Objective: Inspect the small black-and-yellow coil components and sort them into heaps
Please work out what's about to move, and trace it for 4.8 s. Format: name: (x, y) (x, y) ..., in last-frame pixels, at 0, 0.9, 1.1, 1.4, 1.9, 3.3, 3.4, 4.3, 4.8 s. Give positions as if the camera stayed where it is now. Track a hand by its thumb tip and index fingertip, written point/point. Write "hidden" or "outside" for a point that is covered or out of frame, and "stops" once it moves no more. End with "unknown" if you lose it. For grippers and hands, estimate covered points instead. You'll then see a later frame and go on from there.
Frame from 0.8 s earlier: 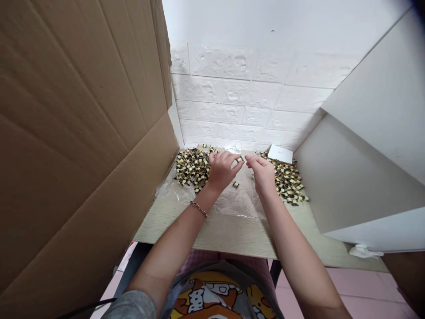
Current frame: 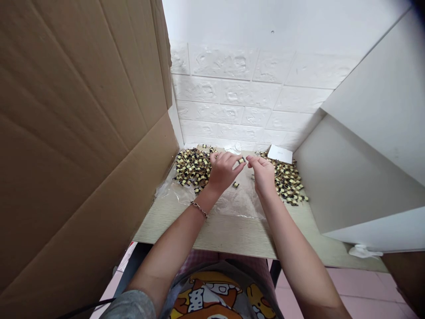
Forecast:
small black-and-yellow coil component: (241, 160) (242, 161) (243, 162) (243, 164) (243, 164) (245, 136) (250, 128) (261, 128) (261, 129)
left hand: (245, 162)/(242, 159) (246, 163)/(243, 159) (247, 165)/(244, 160) (247, 167)/(245, 161) (246, 168)/(243, 164) (242, 131)/(250, 134) (246, 123)/(255, 129) (261, 123)/(264, 134) (262, 127)/(262, 133)
right hand: (249, 156)/(249, 165) (249, 156)/(250, 166) (250, 156)/(248, 164) (250, 157)/(249, 164) (249, 158)/(249, 164) (252, 133)/(252, 130) (259, 127)/(258, 126) (268, 134)/(264, 130) (264, 136)/(262, 132)

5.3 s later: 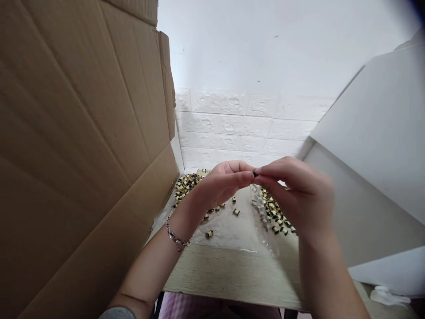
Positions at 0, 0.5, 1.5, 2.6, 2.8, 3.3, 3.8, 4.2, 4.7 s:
small black-and-yellow coil component: (255, 173) (241, 160) (239, 160) (244, 162) (243, 159) (243, 159) (243, 165) (247, 169) (246, 171)
left hand: (254, 174)/(257, 177) (246, 165)/(245, 162) (242, 163)/(238, 162) (250, 166)/(246, 161) (248, 163)/(245, 157) (244, 159)/(247, 162) (242, 159)/(247, 164) (249, 167)/(247, 174) (247, 169)/(247, 173)
right hand: (258, 178)/(256, 178) (260, 164)/(254, 178) (249, 168)/(249, 177) (258, 166)/(261, 174) (255, 166)/(258, 175) (251, 162)/(250, 171) (254, 163)/(251, 171) (255, 162)/(255, 172) (251, 169)/(256, 178)

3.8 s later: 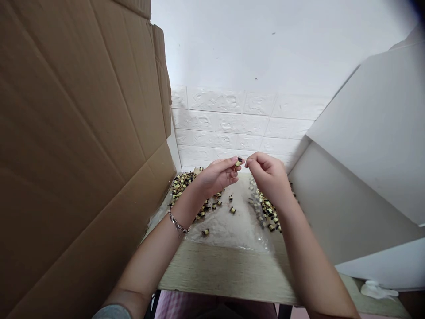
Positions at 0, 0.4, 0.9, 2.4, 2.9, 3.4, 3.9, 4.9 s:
small black-and-yellow coil component: (238, 163) (243, 167) (242, 169) (239, 169) (240, 167) (240, 166) (241, 164) (246, 168)
left hand: (238, 157)/(243, 162) (244, 165)/(243, 172) (242, 167)/(243, 171) (240, 164)/(241, 171) (239, 163)/(243, 169) (239, 163)/(242, 169) (242, 165)/(242, 168) (248, 174)/(236, 178)

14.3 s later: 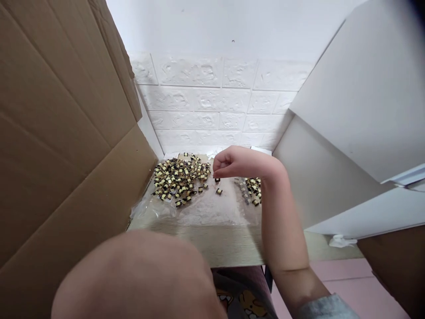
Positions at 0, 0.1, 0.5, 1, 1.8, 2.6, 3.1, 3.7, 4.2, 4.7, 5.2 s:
small black-and-yellow coil component: (217, 179) (223, 176) (227, 157) (225, 159) (223, 156) (227, 149) (229, 151) (226, 149) (223, 150) (219, 146) (214, 142)
right hand: (219, 176)/(224, 179) (224, 172)/(227, 175) (227, 147)/(229, 155) (223, 145)/(231, 157) (225, 141)/(222, 156) (223, 155)/(225, 156) (222, 152)/(231, 157) (222, 154)/(229, 154) (221, 154)/(226, 157) (217, 154)/(221, 147) (224, 152)/(219, 140)

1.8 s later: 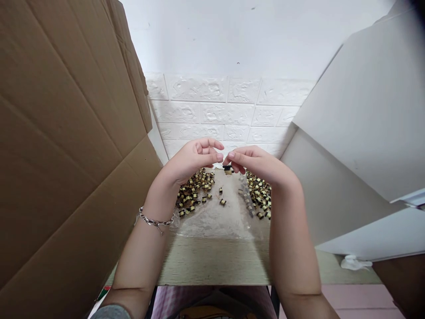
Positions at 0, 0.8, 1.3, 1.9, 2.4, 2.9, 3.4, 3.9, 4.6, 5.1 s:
small black-and-yellow coil component: (228, 168) (232, 162) (234, 165) (231, 163) (228, 163) (224, 160) (220, 156) (223, 158) (219, 162) (219, 157)
left hand: (227, 157)/(223, 150) (216, 145)/(215, 137) (229, 164)/(207, 173) (214, 160)/(206, 172) (221, 157)/(212, 168) (214, 155)/(198, 165) (212, 151)/(199, 162) (213, 152)/(203, 166) (232, 176)/(230, 144) (234, 173)/(229, 129)
right hand: (230, 155)/(226, 168) (228, 168)/(229, 169) (227, 166)/(236, 170) (227, 168)/(234, 167) (227, 168)/(231, 170) (223, 167)/(226, 160) (229, 164)/(225, 153) (230, 163)/(226, 157) (227, 167)/(222, 161) (225, 161)/(221, 158)

